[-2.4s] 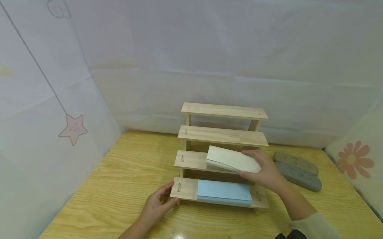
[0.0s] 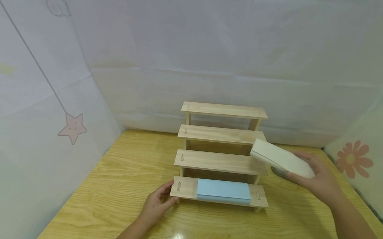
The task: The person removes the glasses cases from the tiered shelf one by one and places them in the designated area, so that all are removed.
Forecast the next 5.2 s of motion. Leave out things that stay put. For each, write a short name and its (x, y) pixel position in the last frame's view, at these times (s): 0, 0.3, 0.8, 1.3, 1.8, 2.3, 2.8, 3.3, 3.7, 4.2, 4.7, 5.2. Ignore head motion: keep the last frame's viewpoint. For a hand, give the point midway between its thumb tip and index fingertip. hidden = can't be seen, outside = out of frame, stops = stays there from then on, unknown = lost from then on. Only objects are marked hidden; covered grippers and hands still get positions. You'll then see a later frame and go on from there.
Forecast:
cream-white folding glasses case: (282, 159) (290, 162) (300, 167) (305, 174) (305, 182) (301, 188) (298, 190) stops
right hand: (285, 162) (292, 164) (302, 171) (309, 178) (308, 186) (304, 192) (301, 194) (300, 195) (299, 196) (298, 197) (302, 197) (306, 196)

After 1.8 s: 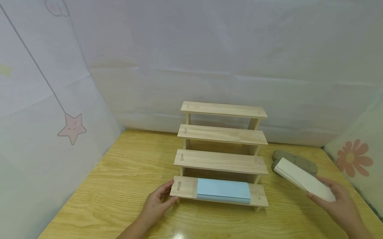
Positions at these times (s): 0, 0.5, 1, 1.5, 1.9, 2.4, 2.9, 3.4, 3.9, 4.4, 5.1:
cream-white folding glasses case: (305, 181) (301, 187) (298, 190) (297, 190) (297, 190) (296, 191) (297, 191) (299, 190) (301, 189) (301, 185) (301, 179)
gray oval glasses case: (275, 166) (275, 166) (275, 166) (275, 166) (275, 166) (275, 166) (275, 166) (275, 166) (297, 173) (296, 169) (293, 163)
tan oval glasses case: (296, 161) (296, 161) (296, 161) (296, 161) (296, 161) (296, 161) (296, 161) (296, 161) (296, 160) (294, 157) (289, 152)
right hand: (308, 185) (304, 191) (301, 193) (300, 194) (299, 195) (298, 196) (302, 196) (306, 195) (311, 193) (313, 189) (312, 181)

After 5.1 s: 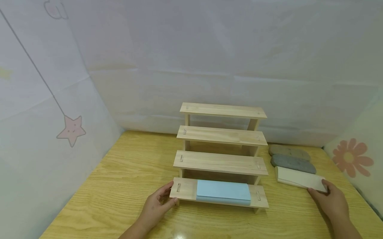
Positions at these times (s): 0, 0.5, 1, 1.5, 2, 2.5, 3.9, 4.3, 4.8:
right hand: (312, 182) (312, 180) (313, 179) (301, 173) (289, 171) (276, 175) (246, 187) (238, 189) (228, 192)

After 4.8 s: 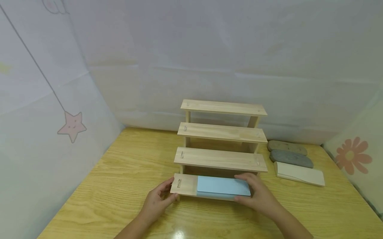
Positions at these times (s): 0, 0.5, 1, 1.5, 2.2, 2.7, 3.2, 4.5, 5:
light blue folding glasses case: (224, 188) (223, 187) (222, 188) (224, 188) (235, 183) (249, 178) (261, 175) (295, 173) (305, 178)
right hand: (228, 188) (224, 190) (223, 191) (225, 192) (236, 186) (250, 181) (263, 179) (297, 178) (307, 180)

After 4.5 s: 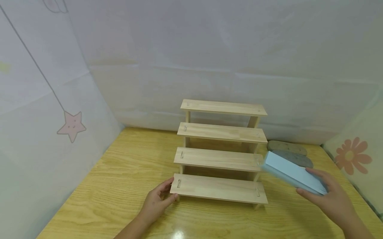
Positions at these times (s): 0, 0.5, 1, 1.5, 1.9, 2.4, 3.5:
light blue folding glasses case: (295, 173) (305, 178) (306, 183) (304, 189) (302, 192) (301, 195) (304, 194)
right hand: (297, 178) (307, 180) (308, 187) (307, 192) (305, 195) (303, 197) (309, 197)

